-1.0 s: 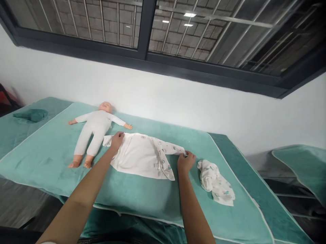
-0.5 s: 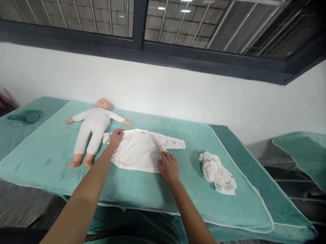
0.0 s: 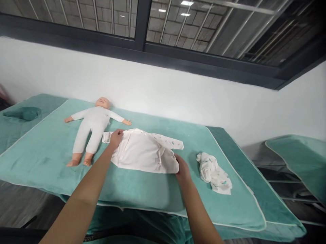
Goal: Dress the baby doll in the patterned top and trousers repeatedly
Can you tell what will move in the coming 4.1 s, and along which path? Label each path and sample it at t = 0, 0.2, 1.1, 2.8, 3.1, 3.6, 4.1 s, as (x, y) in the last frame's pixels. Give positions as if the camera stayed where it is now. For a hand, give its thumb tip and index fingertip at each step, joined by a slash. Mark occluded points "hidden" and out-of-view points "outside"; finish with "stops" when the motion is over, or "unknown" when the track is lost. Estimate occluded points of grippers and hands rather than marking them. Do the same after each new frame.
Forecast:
left hand: (122, 134)/(124, 132) (122, 134)/(124, 132) (122, 134)/(125, 132) (164, 175)/(162, 175) (164, 175)/(162, 175) (149, 172)/(150, 171) (103, 155)/(105, 149)
right hand: (174, 154)/(171, 156) (174, 153)/(173, 151) (163, 144)/(161, 146) (166, 142)/(165, 138) (157, 145)/(155, 139) (154, 147)/(153, 142) (149, 151)/(146, 148)

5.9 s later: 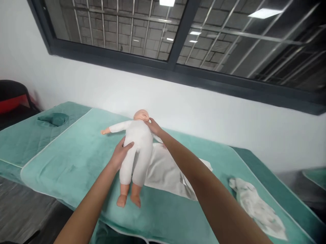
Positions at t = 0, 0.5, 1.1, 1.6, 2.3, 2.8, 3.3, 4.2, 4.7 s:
baby doll: (137, 142) (173, 166) (171, 167) (178, 171) (176, 169) (179, 169) (178, 167) (175, 165) (181, 168)
patterned baby top: (168, 171) (168, 171) (168, 171) (143, 165) (148, 158) (152, 156) (149, 154) (150, 157) (150, 147)
left hand: (135, 142)/(132, 135) (171, 169)/(165, 158) (162, 167)/(158, 161) (149, 151)/(146, 147) (171, 150)/(169, 149) (174, 153)/(173, 152) (172, 144)/(172, 144) (171, 184)/(170, 178) (185, 167)/(186, 164)
right hand: (143, 120)/(147, 119) (177, 143)/(179, 138) (144, 151)/(147, 146) (156, 146)/(157, 141) (159, 148)/(156, 144) (199, 161)/(198, 158) unknown

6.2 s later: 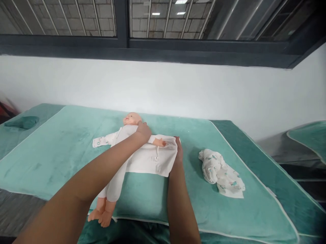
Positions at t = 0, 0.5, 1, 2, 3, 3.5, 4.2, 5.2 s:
baby doll: (124, 147) (128, 147) (130, 150) (130, 152) (130, 152) (130, 152) (132, 147) (136, 139)
patterned baby top: (148, 158) (151, 156) (138, 146) (125, 149) (128, 147) (130, 147) (133, 141) (136, 134)
left hand: (144, 138)/(146, 138) (150, 133)/(152, 128) (137, 125)/(142, 126) (116, 154)/(118, 154) (91, 143)/(93, 138) (92, 143)/(94, 138) unknown
right hand: (177, 137)/(166, 140) (163, 146)/(162, 137) (140, 150)/(139, 140) (132, 150)/(133, 152) (137, 170)/(141, 166) (152, 159)/(152, 160) (147, 142)/(144, 140) (148, 170)/(143, 165)

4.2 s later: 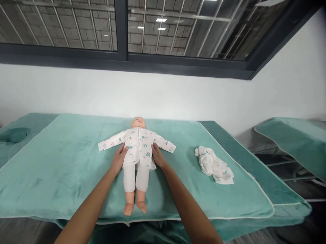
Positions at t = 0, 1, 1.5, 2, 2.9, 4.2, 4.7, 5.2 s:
baby doll: (138, 150) (143, 146) stops
patterned baby trousers: (213, 165) (213, 165) (213, 165) (213, 165) (213, 165) (213, 165) (217, 167) (146, 169)
right hand: (152, 145)/(148, 143) (156, 171)/(151, 167) (156, 171)/(151, 167) (156, 171)/(151, 168) (157, 173)/(154, 167) (179, 171)/(179, 163) (194, 159)/(189, 156) (153, 165)/(150, 156)

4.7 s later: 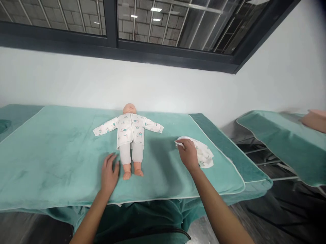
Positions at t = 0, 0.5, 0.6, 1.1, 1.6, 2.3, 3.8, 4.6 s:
patterned baby trousers: (200, 152) (133, 155) (133, 150) (111, 146) (126, 162) (124, 166) (124, 174) (136, 194)
left hand: (118, 162)/(118, 156) (130, 149)/(132, 146) (125, 144)/(127, 142) (93, 109)/(97, 109) (130, 152)/(126, 155) (112, 143)/(113, 141) (122, 154)/(126, 149) (140, 177)/(141, 171)
right hand: (180, 146)/(176, 143) (141, 150)/(138, 142) (147, 146)/(140, 138) (133, 140)/(135, 140) (132, 137)/(142, 145) (140, 150)/(138, 149) (134, 158)/(130, 160) (142, 170)/(138, 169)

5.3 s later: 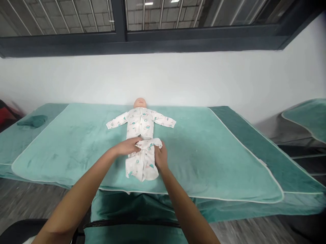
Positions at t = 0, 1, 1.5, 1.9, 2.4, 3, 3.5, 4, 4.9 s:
patterned baby trousers: (143, 160) (150, 157) (146, 146) (142, 151) (143, 152) (138, 151) (139, 150) stops
left hand: (143, 152)/(145, 149) (143, 150)/(145, 146) (137, 138)/(141, 133) (138, 144)/(136, 141) (138, 144)/(142, 143) (135, 134)/(136, 138) (137, 138)/(137, 139) (137, 136)/(139, 139) (137, 133)/(141, 134)
right hand: (156, 145)/(154, 145) (160, 140)/(161, 141) (158, 134)/(157, 133) (145, 145)/(145, 138) (143, 144)/(145, 142) (138, 150)/(136, 144) (139, 139)/(138, 136) stops

